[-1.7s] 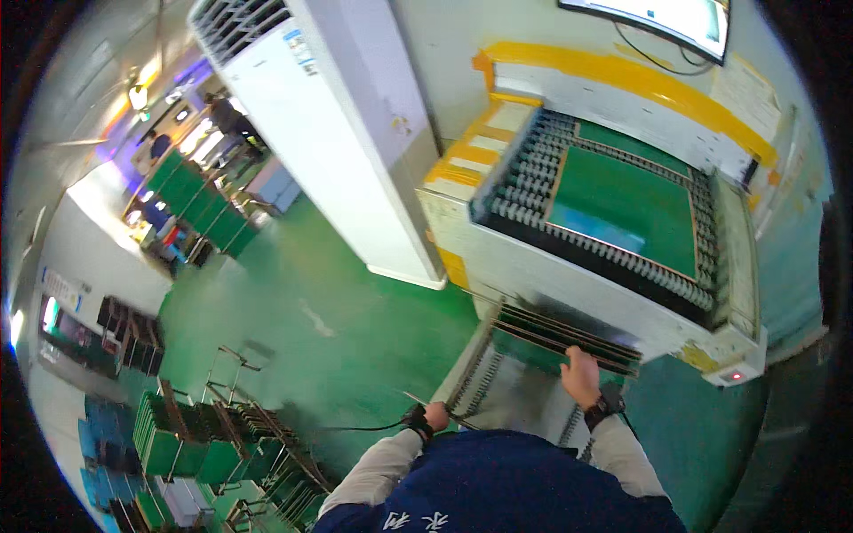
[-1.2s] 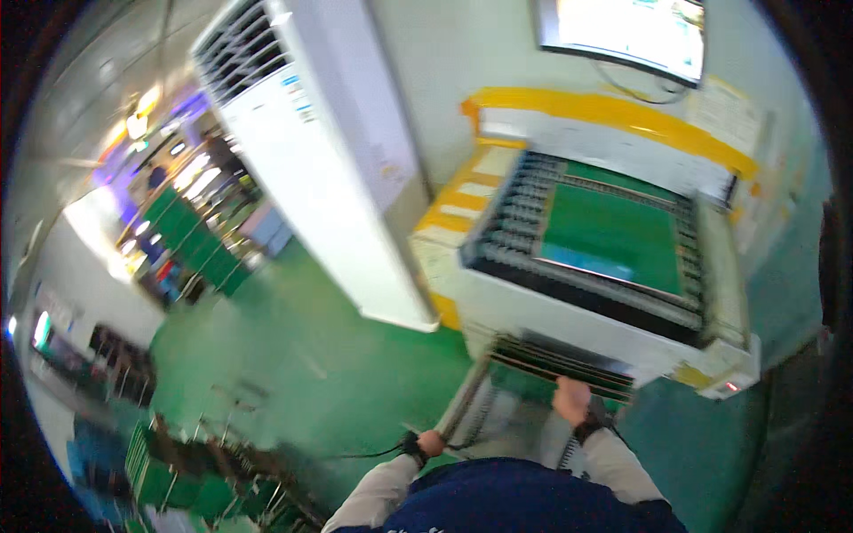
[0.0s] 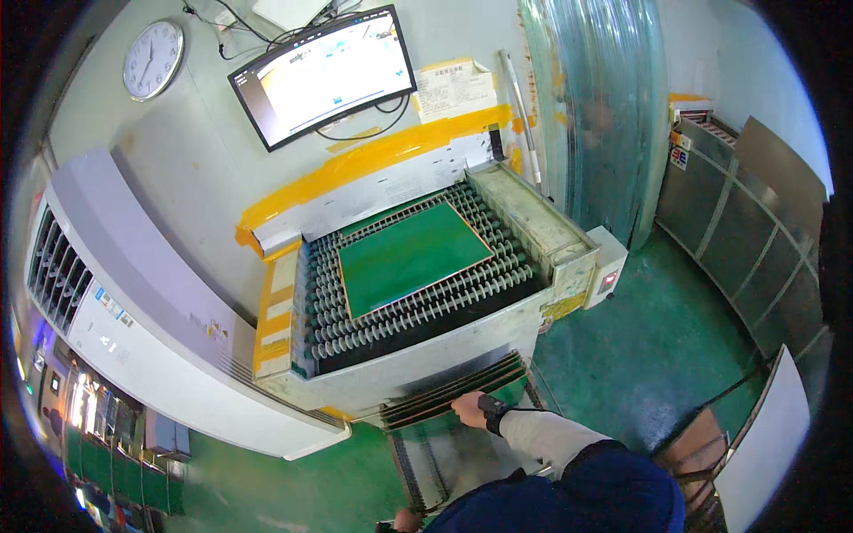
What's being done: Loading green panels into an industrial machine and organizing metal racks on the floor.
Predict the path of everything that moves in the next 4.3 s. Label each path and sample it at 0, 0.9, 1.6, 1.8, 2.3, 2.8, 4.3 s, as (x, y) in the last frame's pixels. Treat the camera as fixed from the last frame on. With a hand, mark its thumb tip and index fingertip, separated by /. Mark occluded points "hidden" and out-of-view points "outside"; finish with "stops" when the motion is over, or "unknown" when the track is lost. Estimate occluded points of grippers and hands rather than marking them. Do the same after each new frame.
green copper-edged panel: (456, 410) (422, 344) (452, 350) (455, 351) (442, 353) (441, 338) (430, 316)
right hand: (462, 413)/(458, 403) (482, 350)/(479, 347) (485, 390)/(482, 382) (481, 389)/(483, 389) (460, 400)/(460, 407) (464, 379)/(459, 382) (441, 355)/(437, 360)

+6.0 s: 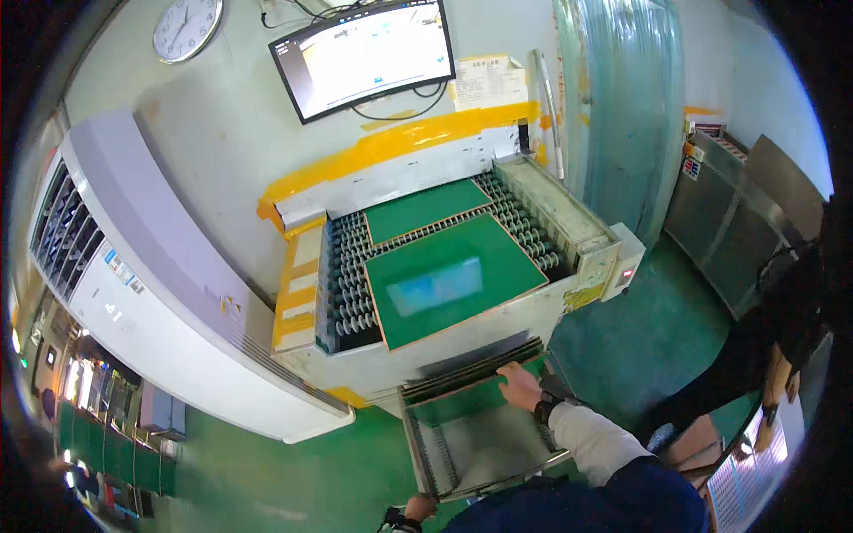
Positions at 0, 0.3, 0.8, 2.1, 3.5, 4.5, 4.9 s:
green copper-edged panel: hidden hidden hidden (473, 389) (476, 373) (494, 325) (485, 330)
left hand: (435, 500)/(433, 501) (428, 508)/(425, 510) (425, 516)/(420, 512) (429, 502)/(427, 503) (433, 491)/(431, 494) (427, 496)/(416, 497) (454, 441)/(457, 435)
right hand: (501, 385)/(501, 371) (504, 385)/(498, 375) (501, 382)/(497, 377) (489, 387)/(490, 386) (483, 378)/(481, 377) (535, 367)/(533, 353) (516, 376)/(512, 371)

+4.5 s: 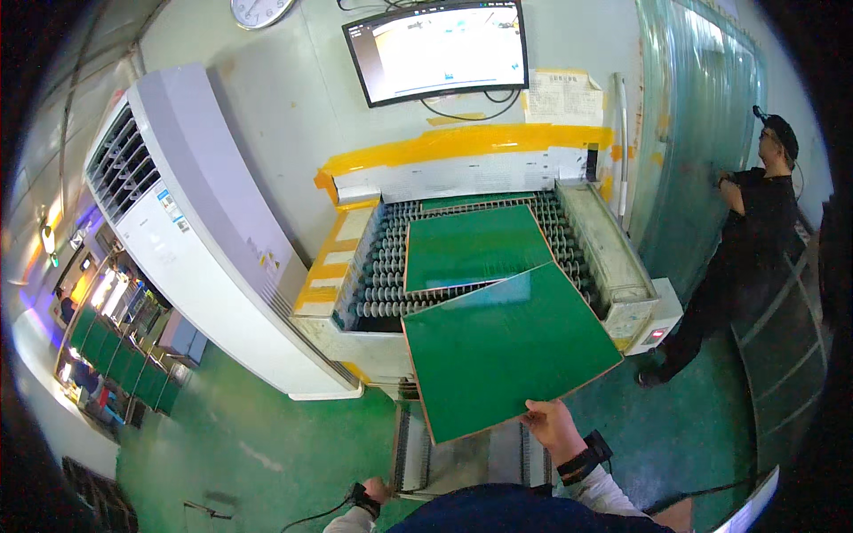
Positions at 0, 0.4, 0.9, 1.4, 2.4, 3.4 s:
green copper-edged panel: (504, 349) (495, 351) (491, 348) (496, 341) (499, 325) (501, 313)
left hand: (394, 488)/(384, 485) (430, 446)/(436, 442) (442, 417)/(453, 416) (439, 408)/(449, 404) (439, 400)/(443, 396) (437, 386)/(441, 382)
right hand: (529, 403)/(532, 388) (509, 405)/(507, 399) (493, 417)/(486, 417) (594, 391)/(590, 397) (647, 352)/(640, 355) (646, 354)/(645, 357)

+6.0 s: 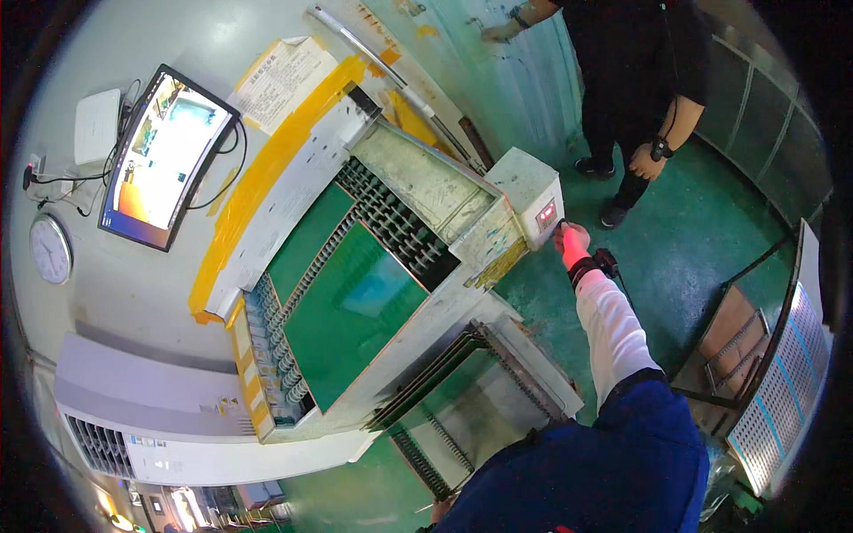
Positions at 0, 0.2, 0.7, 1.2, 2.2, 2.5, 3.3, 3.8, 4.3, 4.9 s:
green copper-edged panel: hidden hidden hidden hidden hidden hidden (440, 383) (423, 403) (372, 374) (397, 349)
left hand: (454, 499)/(453, 496) (452, 497)/(452, 494) (446, 495)/(453, 492) (451, 498)/(439, 502) (453, 494)/(459, 495) (453, 492)/(462, 490) (457, 482)/(464, 481) (472, 485)/(467, 484) stops
right hand: (563, 222)/(563, 223) (563, 221)/(562, 223) (564, 227)/(565, 231) (565, 218)/(566, 220) (501, 313)/(504, 321) (439, 395)/(431, 388) (446, 383)/(450, 381) (423, 395)/(427, 389) (422, 362)/(416, 353) (446, 383)/(442, 376)

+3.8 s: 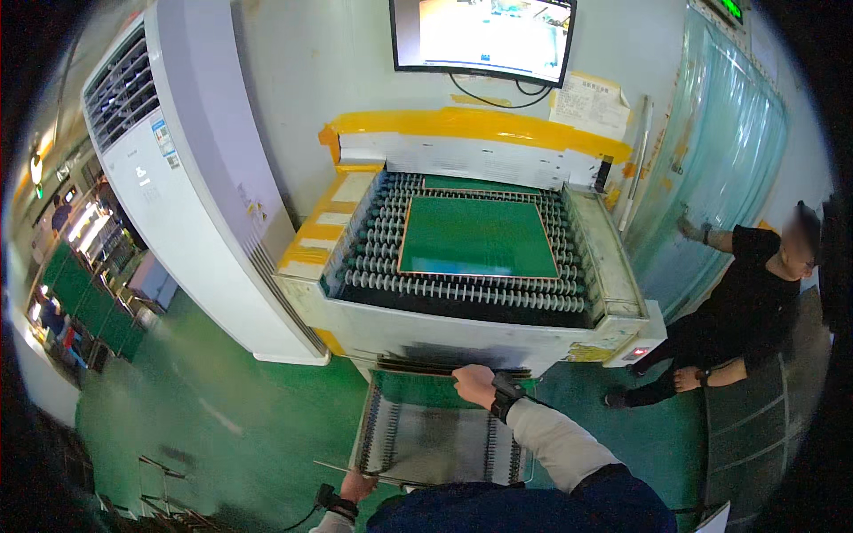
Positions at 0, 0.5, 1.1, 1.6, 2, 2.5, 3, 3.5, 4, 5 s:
green copper-edged panel: (446, 389) (472, 335) (497, 337) (476, 334) (477, 331) (485, 321) (485, 314) (480, 307) (471, 297) (475, 287)
left hand: (374, 480)/(367, 475) (378, 478)/(373, 478) (377, 475)/(371, 476) (373, 473)/(370, 477) (381, 452)/(376, 457) (386, 448)/(380, 451) (380, 453)/(375, 455) (371, 475)/(368, 476) (391, 473)/(381, 479) (387, 480)/(373, 476)
right hand: (455, 383)/(462, 382) (526, 362)/(525, 353) (505, 391)/(504, 384) (479, 390)/(471, 387) (464, 384)/(455, 381) (465, 366)/(459, 363) (465, 358)/(460, 365) (472, 353)/(467, 356) (487, 331)/(478, 337) (485, 325)/(475, 333)

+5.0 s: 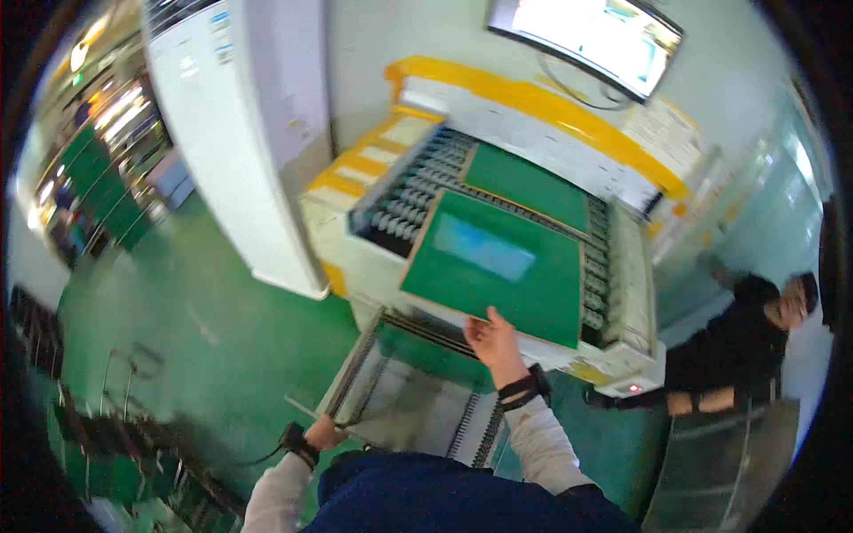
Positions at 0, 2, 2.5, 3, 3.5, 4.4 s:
green copper-edged panel: (500, 266) (491, 249) stops
green copper-edged panel: hidden (413, 368) (413, 368) (435, 356) (426, 358) (460, 331)
left hand: (348, 433)/(334, 425) (368, 428)/(363, 428) (350, 434)/(346, 435) (345, 421)/(336, 416) (345, 423)/(338, 419) (340, 414)/(330, 411)
right hand: (496, 308)/(483, 312) (448, 358)/(452, 346) (447, 361)/(452, 353) (442, 364)/(448, 364) (447, 367)/(449, 364) (518, 393)/(511, 386)

